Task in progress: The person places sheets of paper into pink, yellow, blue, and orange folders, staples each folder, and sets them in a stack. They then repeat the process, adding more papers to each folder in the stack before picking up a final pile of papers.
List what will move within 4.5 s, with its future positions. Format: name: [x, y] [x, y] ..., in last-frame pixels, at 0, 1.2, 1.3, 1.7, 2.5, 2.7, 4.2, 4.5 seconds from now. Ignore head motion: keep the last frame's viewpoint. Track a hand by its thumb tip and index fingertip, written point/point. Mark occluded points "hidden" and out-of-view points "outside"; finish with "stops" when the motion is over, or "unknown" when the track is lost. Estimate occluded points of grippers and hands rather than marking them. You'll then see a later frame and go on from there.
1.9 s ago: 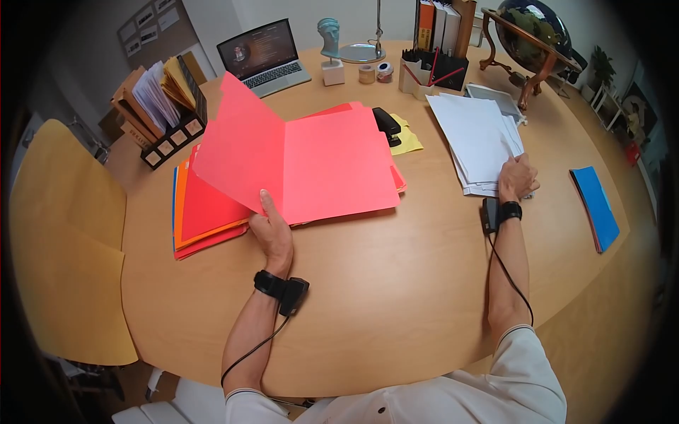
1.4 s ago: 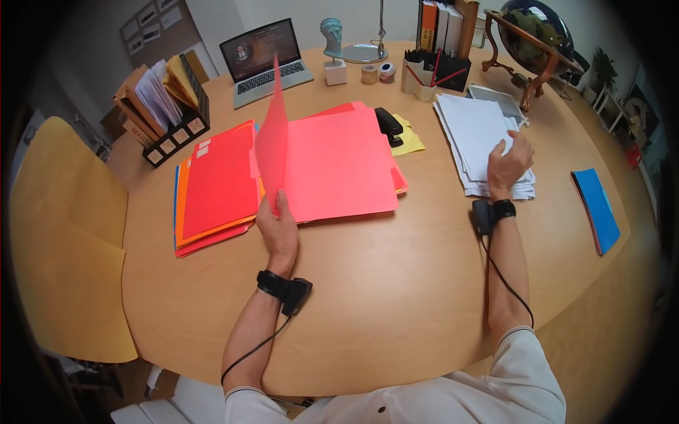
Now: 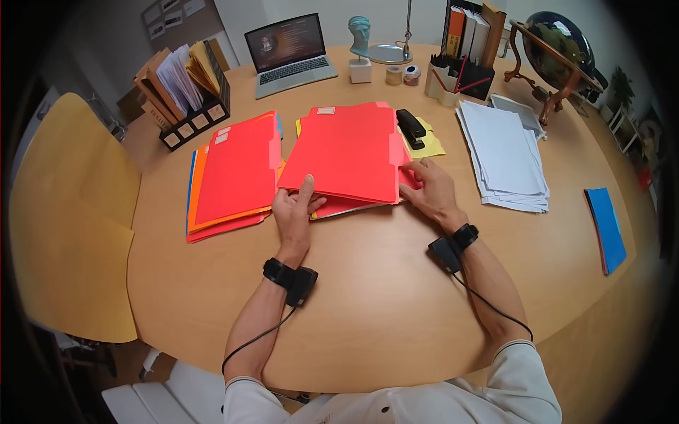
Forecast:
pink folder: [344, 153] [234, 146] [228, 150] [221, 194] stops
pink folder: [339, 205] [339, 205] [339, 205] [339, 205] [362, 156] [357, 153] [296, 153] [299, 158]
white paper sheet: hidden hidden hidden hidden hidden [386, 191] [353, 155] [362, 147]
left hand: [311, 179]/[303, 170] [211, 189]/[216, 192] [204, 192]/[210, 197] [181, 198]/[182, 201] [350, 211]/[317, 175] [352, 211]/[317, 173] [296, 185]/[298, 204] [296, 184]/[299, 207]
right hand: [398, 184]/[406, 168] [409, 174]/[412, 166] [412, 173]/[412, 165] [421, 169]/[416, 160] [417, 167]/[417, 158] [404, 169]/[413, 161] [396, 187]/[410, 187] [415, 168]/[422, 168]

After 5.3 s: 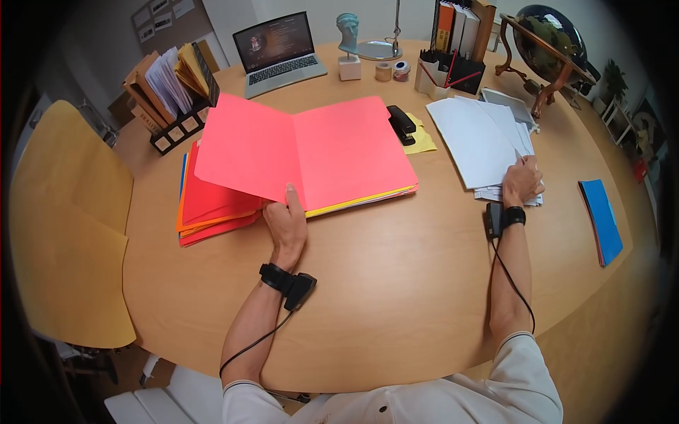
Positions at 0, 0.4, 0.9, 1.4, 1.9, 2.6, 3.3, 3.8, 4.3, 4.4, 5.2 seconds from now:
pink folder: [308, 157] [309, 157] [325, 156] [344, 152] [338, 152] [235, 169] [226, 174] stops
yellow folder: [355, 201] [355, 201] [355, 201] [355, 201] [355, 201] [355, 201] [355, 201] [345, 155] [345, 150] [335, 147] [320, 136]
white paper sheet: [474, 140] [489, 140] [497, 141] stops
white paper sheet: hidden hidden hidden hidden hidden hidden hidden hidden [375, 183] [375, 183] [356, 160]
left hand: [290, 185]/[293, 205] [288, 185]/[291, 205] [283, 181]/[281, 173] [321, 191]/[299, 171] [298, 186]/[289, 175] [180, 198]/[180, 195] [261, 177]/[238, 161] [350, 211]/[315, 177] [341, 201]/[316, 178] [328, 192]/[314, 179] [316, 188]/[308, 179]
right hand: [520, 160]/[524, 160] [529, 169]/[532, 170] [524, 152]/[530, 144] [413, 159]/[414, 162] [406, 169]/[409, 167] [412, 165]/[410, 160] [412, 166]/[409, 160] [402, 161]/[413, 158] [385, 174]/[405, 161] [385, 180]/[404, 162] [377, 192]/[396, 184]

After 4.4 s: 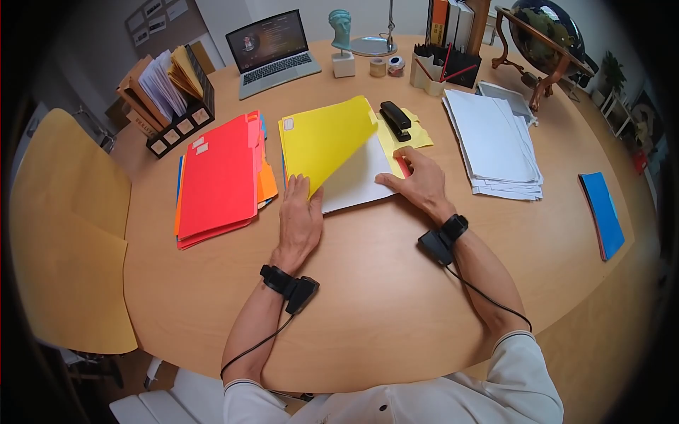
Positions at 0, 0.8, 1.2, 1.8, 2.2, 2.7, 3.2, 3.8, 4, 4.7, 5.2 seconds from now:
yellow folder: [327, 145] [312, 135] [310, 134] [308, 144] [334, 154] [337, 156] [336, 147] [327, 149] [307, 141] [222, 172] [225, 176]
white paper sheet: [358, 175] [345, 160] [349, 159] [357, 138] [435, 127] [485, 136] stops
left hand: [322, 192]/[308, 178] [309, 187]/[302, 179] [309, 188]/[301, 178] [302, 188]/[299, 175] [301, 188]/[297, 174] [294, 185]/[290, 174] [292, 188]/[285, 176] [289, 189]/[276, 178] [271, 183]/[258, 172] [178, 211]/[165, 208] [292, 186]/[277, 166]
right hand: [379, 178]/[399, 158] [372, 189]/[391, 182] [369, 188]/[392, 171] [406, 161]/[412, 155] [481, 140]/[484, 134] [518, 156]/[522, 155] [524, 153]/[537, 146] [405, 157]/[412, 149] [390, 169]/[398, 158] [396, 166]/[398, 158] [400, 167]/[400, 157]

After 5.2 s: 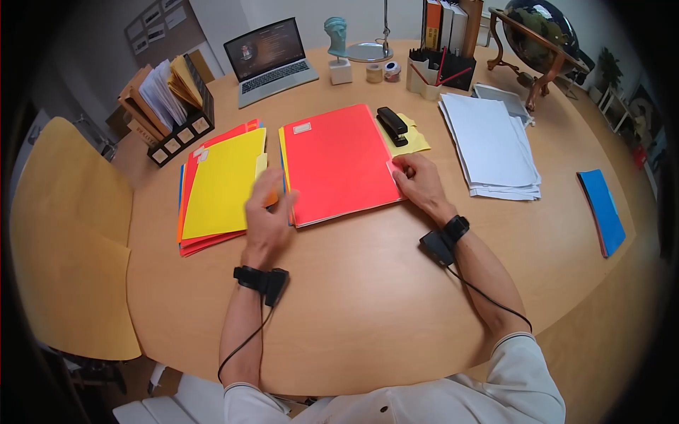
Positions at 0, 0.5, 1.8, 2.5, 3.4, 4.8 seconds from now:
pink folder: [342, 164] [340, 162] [321, 144] hidden hidden [336, 154]
white paper sheet: hidden hidden [354, 172] [354, 171] [426, 130] [488, 139]
right hand: [397, 172]/[397, 162] [391, 176]/[395, 162] [376, 186]/[395, 177] [378, 185]/[391, 174] [476, 141]/[478, 131] [477, 135]/[478, 124]

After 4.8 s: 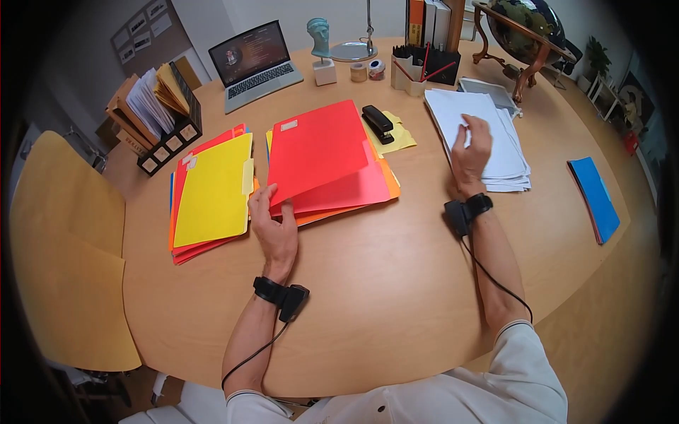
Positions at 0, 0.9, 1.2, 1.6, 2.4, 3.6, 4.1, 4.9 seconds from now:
pink folder: [321, 155] [319, 158] [287, 152] [226, 160] [204, 187] stops
orange folder: [389, 182] [389, 182] [389, 182] [389, 182] [389, 182] [303, 149] [301, 149] hidden
white paper sheet: hidden hidden hidden hidden hidden [338, 177] [335, 172] [429, 127]
left hand: [286, 199]/[276, 187] [279, 194]/[272, 184] [238, 192]/[236, 186] [181, 203]/[180, 199] [298, 205]/[281, 181] [303, 204]/[288, 186] [303, 203]/[288, 186] unknown
right hand: [462, 128]/[463, 117] [370, 181]/[379, 159] [374, 177]/[381, 155] [376, 175]/[382, 156] [382, 174]/[382, 155] [355, 195]/[369, 173] [359, 190]/[372, 185] [476, 140]/[484, 128]

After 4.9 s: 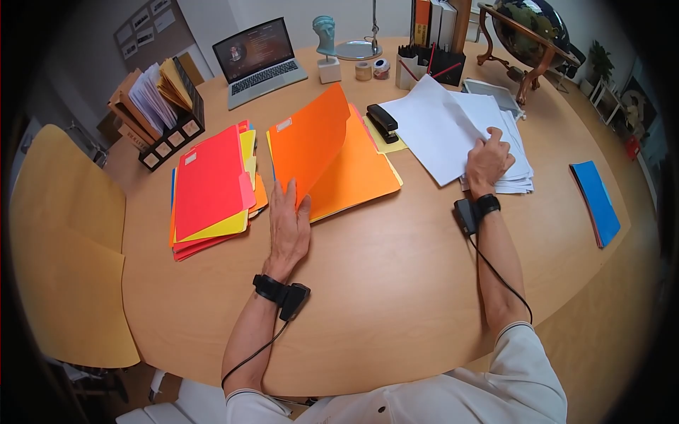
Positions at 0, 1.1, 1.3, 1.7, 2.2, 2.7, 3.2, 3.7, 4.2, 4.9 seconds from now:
orange folder: hidden [321, 153] [323, 153] [321, 155] [273, 143] [207, 163] [212, 181] stops
yellow folder: hidden [345, 204] [345, 204] [345, 204] [345, 204] [345, 204] [345, 204] [329, 153] [298, 139] [291, 140]
white paper sheet: [435, 127] [476, 130] stops
white paper sheet: hidden hidden hidden hidden hidden hidden hidden [349, 197] [349, 197] [335, 167]
right hand: [481, 141]/[489, 130] [481, 134]/[484, 124] [433, 137]/[435, 135] [389, 169]/[387, 168] [390, 168]/[388, 167] [390, 168]/[389, 165] [387, 172]/[388, 168] [369, 182]/[387, 166] [368, 186]/[380, 168] [361, 192]/[379, 185]

